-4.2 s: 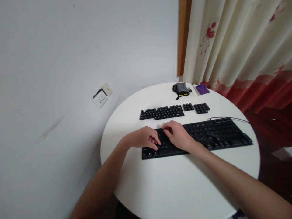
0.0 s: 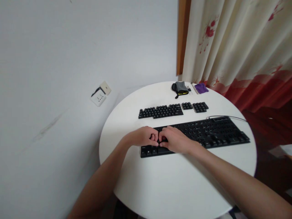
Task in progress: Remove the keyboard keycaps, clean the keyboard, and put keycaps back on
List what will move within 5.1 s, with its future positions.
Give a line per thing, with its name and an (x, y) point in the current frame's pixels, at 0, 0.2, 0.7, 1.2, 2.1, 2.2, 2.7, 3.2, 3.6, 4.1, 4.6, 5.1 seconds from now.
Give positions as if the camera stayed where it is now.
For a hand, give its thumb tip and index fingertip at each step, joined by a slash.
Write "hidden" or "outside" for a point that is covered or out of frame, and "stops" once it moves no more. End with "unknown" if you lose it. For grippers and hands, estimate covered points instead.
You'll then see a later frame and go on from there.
black keycap: (154, 117) (154, 117) (154, 117) (155, 117) (158, 120) (159, 121) (158, 122) (156, 123) (157, 123) (166, 141) (167, 144) (168, 143)
black keycap: (157, 117) (157, 117) (157, 117) (157, 117) (159, 120) (159, 120) (160, 122) (160, 123) (165, 122) (168, 120) stops
left hand: (156, 144)/(155, 143) (157, 143)/(155, 143) (158, 141)/(156, 141) (154, 119)/(158, 114) (156, 121)/(159, 120) (157, 122)/(160, 121) (156, 123)/(158, 120) (157, 124)/(158, 123) (157, 123)/(159, 121) (165, 143)/(170, 142) (166, 146)/(171, 146) (167, 144)/(171, 145)
right hand: (161, 145)/(160, 142) (161, 140)/(161, 142) (162, 143)/(162, 142) (161, 135)/(163, 139) (161, 134)/(163, 139) (162, 131)/(163, 136) (162, 124)/(160, 126) (157, 126)/(159, 128) (165, 122)/(164, 124) (168, 122)/(167, 121) stops

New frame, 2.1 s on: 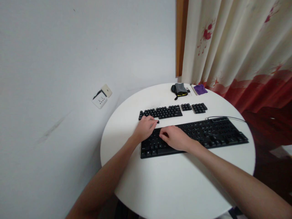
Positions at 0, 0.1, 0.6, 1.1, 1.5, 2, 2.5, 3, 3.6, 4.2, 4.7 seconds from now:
black keycap: (158, 122) (158, 122) (157, 124) (156, 125) (157, 124) (165, 142) (166, 145) (167, 144) (165, 143) hidden hidden
black keycap: (159, 121) (159, 121) (160, 123) (160, 124) (164, 123) (167, 122) (168, 122) (168, 123) (167, 137) (168, 144) (167, 142)
left hand: (156, 123)/(159, 122) (156, 124)/(159, 122) (156, 124)/(158, 121) (156, 125)/(158, 124) (157, 125)/(158, 122) (164, 144)/(169, 143) (166, 147)/(170, 146) (166, 145)/(170, 146) (166, 146)/(163, 145) stops
right hand: (161, 136)/(163, 140) (161, 132)/(163, 137) (161, 125)/(160, 127) (157, 127)/(159, 129) (165, 123)/(164, 125) (168, 124)/(166, 122) (168, 124)/(166, 122) (169, 125)/(166, 123) (170, 138)/(168, 139) (174, 144)/(169, 149) (170, 144)/(168, 144)

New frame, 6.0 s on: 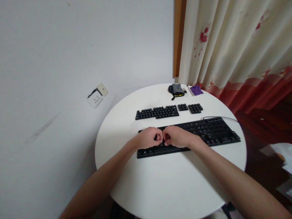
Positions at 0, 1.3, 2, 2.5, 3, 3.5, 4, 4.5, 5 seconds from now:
black keycap: (157, 118) (157, 118) (157, 120) (156, 124) (156, 125) (161, 129) (157, 129) (165, 129) (172, 143)
black keycap: (160, 117) (160, 117) (160, 119) (161, 121) (164, 121) (167, 119) (168, 119) stops
left hand: (160, 141)/(162, 142) (156, 122)/(158, 117) (155, 123)/(158, 118) (157, 124)/(158, 124) (156, 125)/(158, 124) (162, 129)/(164, 130) (163, 132)/(164, 126) (164, 131)/(167, 130) (172, 146)/(175, 143)
right hand: (167, 145)/(167, 143) (164, 123)/(162, 118) (162, 122)/(160, 117) (163, 121)/(161, 122) (165, 122)/(164, 122) (166, 119)/(166, 121) (168, 119)/(168, 120) stops

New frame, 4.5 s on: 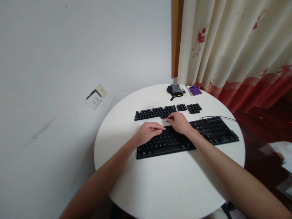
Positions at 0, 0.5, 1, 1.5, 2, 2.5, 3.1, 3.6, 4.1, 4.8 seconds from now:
black keycap: (163, 130) (171, 143) (171, 144) (170, 142) (169, 143) hidden hidden hidden hidden hidden
black keycap: (167, 120) (168, 120) (168, 120) (169, 120) (170, 122) (171, 140) stops
left hand: (163, 132)/(166, 130) (171, 147)/(174, 143) (171, 146)/(175, 144) (170, 144)/(172, 142) (170, 146)/(172, 144) (169, 144)/(170, 143) (169, 144)/(169, 144) stops
right hand: (167, 120)/(166, 121) (168, 120)/(167, 122) (168, 121)/(167, 123) (169, 120)/(168, 122) (170, 122)/(170, 124) (175, 142)/(174, 145) (175, 142)/(174, 143) stops

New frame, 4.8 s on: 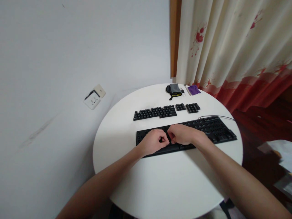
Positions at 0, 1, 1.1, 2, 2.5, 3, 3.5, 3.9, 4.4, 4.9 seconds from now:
black keycap: (161, 117) (161, 117) (161, 117) (162, 119) (160, 123) (169, 135) (172, 142) (172, 143) (171, 143) hidden
black keycap: (163, 117) (163, 117) (163, 117) (164, 118) (167, 121) (168, 115) (169, 116) (169, 127) (172, 141) (173, 142)
left hand: (168, 143)/(168, 145) (169, 155)/(171, 127) (166, 156)/(169, 127) (161, 122)/(163, 117) (160, 123)/(162, 124) (170, 137)/(171, 136) (173, 144)/(173, 145) stops
right hand: (175, 142)/(173, 142) (174, 116)/(174, 120) (174, 115)/(174, 119) (167, 120)/(164, 117) (167, 122)/(167, 123) (170, 116)/(167, 114) (171, 116)/(168, 117) (171, 127)/(168, 129) (178, 141)/(172, 143) (178, 142)/(173, 144)

